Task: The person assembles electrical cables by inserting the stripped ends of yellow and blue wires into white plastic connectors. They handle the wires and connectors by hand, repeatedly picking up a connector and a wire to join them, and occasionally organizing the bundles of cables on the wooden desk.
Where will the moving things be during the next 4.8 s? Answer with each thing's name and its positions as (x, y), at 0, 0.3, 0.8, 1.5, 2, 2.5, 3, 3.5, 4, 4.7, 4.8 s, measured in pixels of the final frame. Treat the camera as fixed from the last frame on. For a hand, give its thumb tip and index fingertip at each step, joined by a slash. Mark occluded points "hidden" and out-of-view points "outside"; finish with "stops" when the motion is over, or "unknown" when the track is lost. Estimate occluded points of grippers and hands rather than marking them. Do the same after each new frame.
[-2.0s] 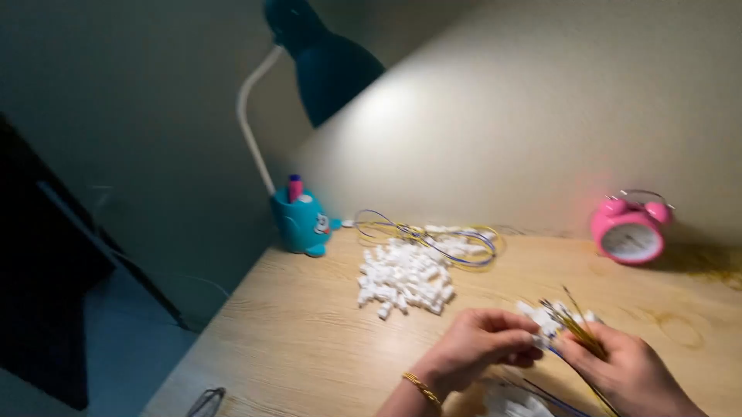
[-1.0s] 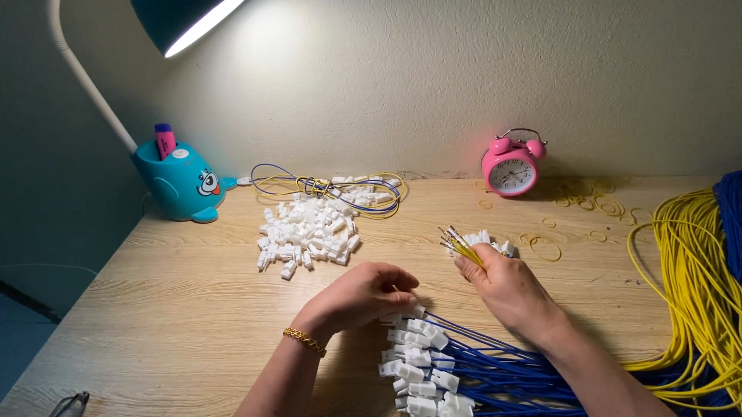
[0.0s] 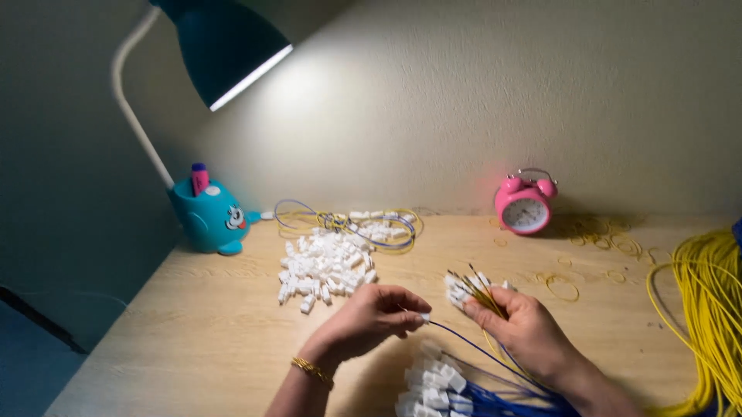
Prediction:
bunch of yellow wires with metal tips: (487, 299) (474, 301) (481, 296) (479, 302) (474, 305) (473, 300) (476, 302) (475, 302) (508, 270) (508, 274) (501, 272)
white connector on a blue wire: (424, 317) (429, 303) (436, 308) (443, 314) (446, 318) (444, 315) (447, 317) (456, 318) (439, 303) hidden hidden
left hand: (423, 319)/(428, 314) (426, 300)/(433, 297) (430, 300)/(436, 297) (436, 312)/(442, 302) (441, 313)/(445, 303) (440, 310)/(444, 302) (443, 313)/(445, 305) (451, 316)/(454, 306) (438, 302)/(442, 293) (442, 355)/(450, 354) (441, 362)/(447, 359)
right hand: (467, 307)/(468, 318) (459, 309)/(467, 327) (467, 310)/(469, 308) (466, 314)/(478, 328) (466, 322)/(477, 333) (470, 317)/(472, 322) (469, 320)/(472, 328) (469, 318)/(472, 326) (491, 280)/(488, 292) (496, 279)/(498, 302) (494, 275)/(494, 297)

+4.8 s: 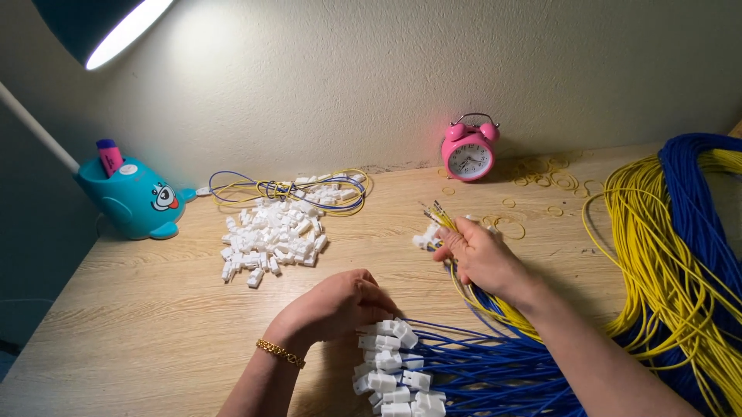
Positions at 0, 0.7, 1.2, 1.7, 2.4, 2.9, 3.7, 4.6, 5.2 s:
bunch of yellow wires with metal tips: (446, 222) (428, 259) (428, 253) (445, 244) (439, 247) (435, 253) (435, 249) (428, 253) (434, 228)
white connector on a blue wire: hidden (400, 277) (401, 274) (400, 272) (397, 272) (397, 272) (403, 268) (407, 274) (402, 258)
left hand: (394, 316)/(401, 313) (402, 268)/(401, 263) (401, 267)/(403, 264) (397, 274)/(398, 260) (397, 278)/(395, 259) (399, 278)/(396, 259) (405, 271)/(403, 257) (401, 278)/(402, 266) (395, 259)/(390, 242)
right hand: (439, 226)/(442, 248) (411, 275)/(421, 279) (404, 262)/(416, 275) (430, 274)/(438, 274) (427, 274)/(433, 276) (423, 274)/(427, 277) (424, 271)/(427, 272) (413, 269)/(422, 277) (429, 239)/(427, 252)

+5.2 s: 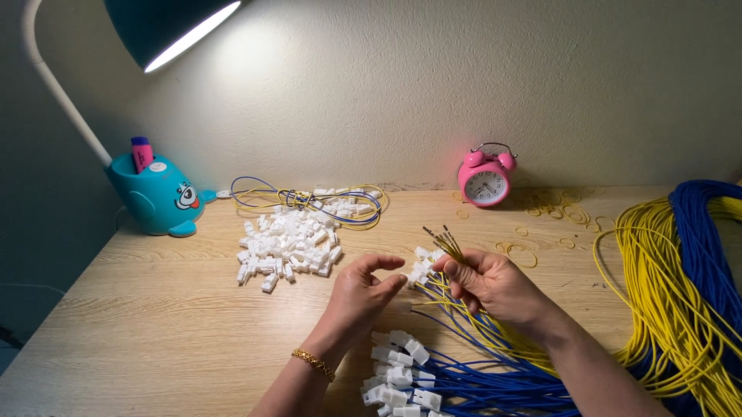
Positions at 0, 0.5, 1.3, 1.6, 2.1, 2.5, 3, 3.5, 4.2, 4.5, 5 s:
bunch of yellow wires with metal tips: (451, 249) (427, 273) (473, 234) (541, 186) outside (421, 262) (420, 281) (429, 282) (439, 282) stops
left hand: (409, 277)/(404, 259) (429, 280)/(424, 278) (417, 312)/(416, 296) (429, 292)/(431, 288) (439, 260)/(443, 259) (403, 277)/(398, 270) (406, 331)/(407, 330) (395, 306)/(400, 290) (396, 294)/(401, 282) (399, 296)/(404, 285) (409, 294)/(408, 299)
right hand: (445, 260)/(442, 273) (425, 287)/(428, 301) (465, 242)/(465, 263) (532, 199)/(524, 215) (681, 149)/(664, 157) (412, 272)/(411, 280) (420, 300)/(424, 306) (424, 296)/(429, 304) (433, 301)/(436, 305) (434, 304)/(437, 305) (425, 298)/(432, 300)

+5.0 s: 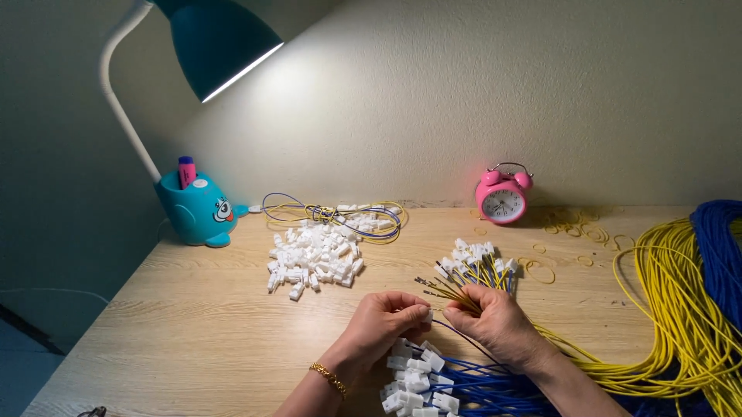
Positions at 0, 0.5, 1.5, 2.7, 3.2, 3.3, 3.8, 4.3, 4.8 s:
bunch of yellow wires with metal tips: (458, 297) (463, 295) (456, 295) hidden (444, 297) (449, 295) (442, 301) (531, 226) (440, 298)
left hand: (430, 307)/(429, 312) (422, 310)/(425, 305) (424, 313)/(428, 300) (412, 304)/(419, 295) (417, 312)/(421, 305) (421, 312)/(425, 303) (423, 316)/(425, 308) (419, 307)/(424, 299) (422, 306)/(419, 287)

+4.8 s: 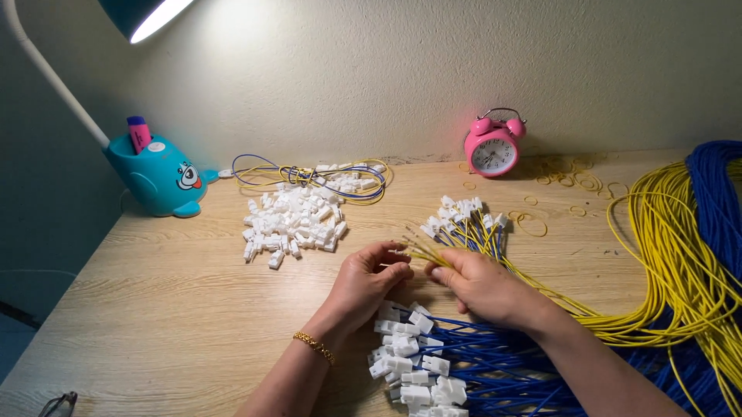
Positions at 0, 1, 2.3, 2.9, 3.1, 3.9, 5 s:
bunch of yellow wires with metal tips: (431, 256) (457, 228) (431, 252) (445, 243) stops
left hand: (412, 265)/(409, 246) (380, 321)/(394, 305) (406, 257)/(408, 259) (407, 256)/(406, 254) (402, 256)/(408, 249) (397, 264)/(407, 250) (402, 263)/(410, 249)
right hand: (436, 271)/(426, 279) (458, 241)/(454, 246) (434, 267)/(442, 280) (431, 260)/(434, 261) (435, 256)/(436, 261) (440, 261)/(445, 268) (432, 262)/(434, 262)

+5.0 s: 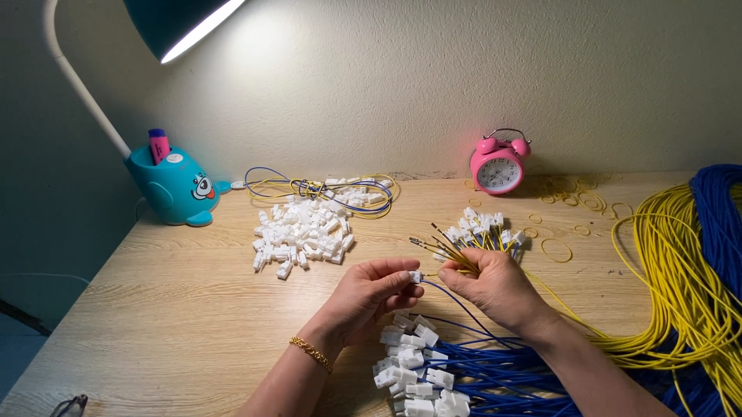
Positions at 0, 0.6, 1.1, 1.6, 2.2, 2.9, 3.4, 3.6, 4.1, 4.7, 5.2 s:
bunch of yellow wires with metal tips: (454, 255) (451, 260) (490, 223) (488, 214) (433, 268) (430, 273) (436, 265) (450, 261) (459, 259) (453, 263) (442, 271)
left hand: (408, 276)/(417, 262) (413, 279)/(419, 268) (404, 282)/(407, 260) (400, 316)/(414, 310) (411, 284)/(420, 270) (419, 274)/(417, 275) (419, 277)/(419, 275) (418, 281)/(419, 273) (417, 286)/(413, 263) (421, 292)/(415, 264) (422, 302)/(420, 275)
right hand: (438, 275)/(440, 276) (435, 278)/(439, 283) (483, 231)/(482, 253) (484, 227)/(473, 246) (433, 283)/(439, 292) (432, 288)/(434, 291) (433, 281)/(436, 288) (439, 276)/(442, 283) (443, 283)/(452, 283) (443, 286)/(449, 290) (432, 288)/(444, 298)

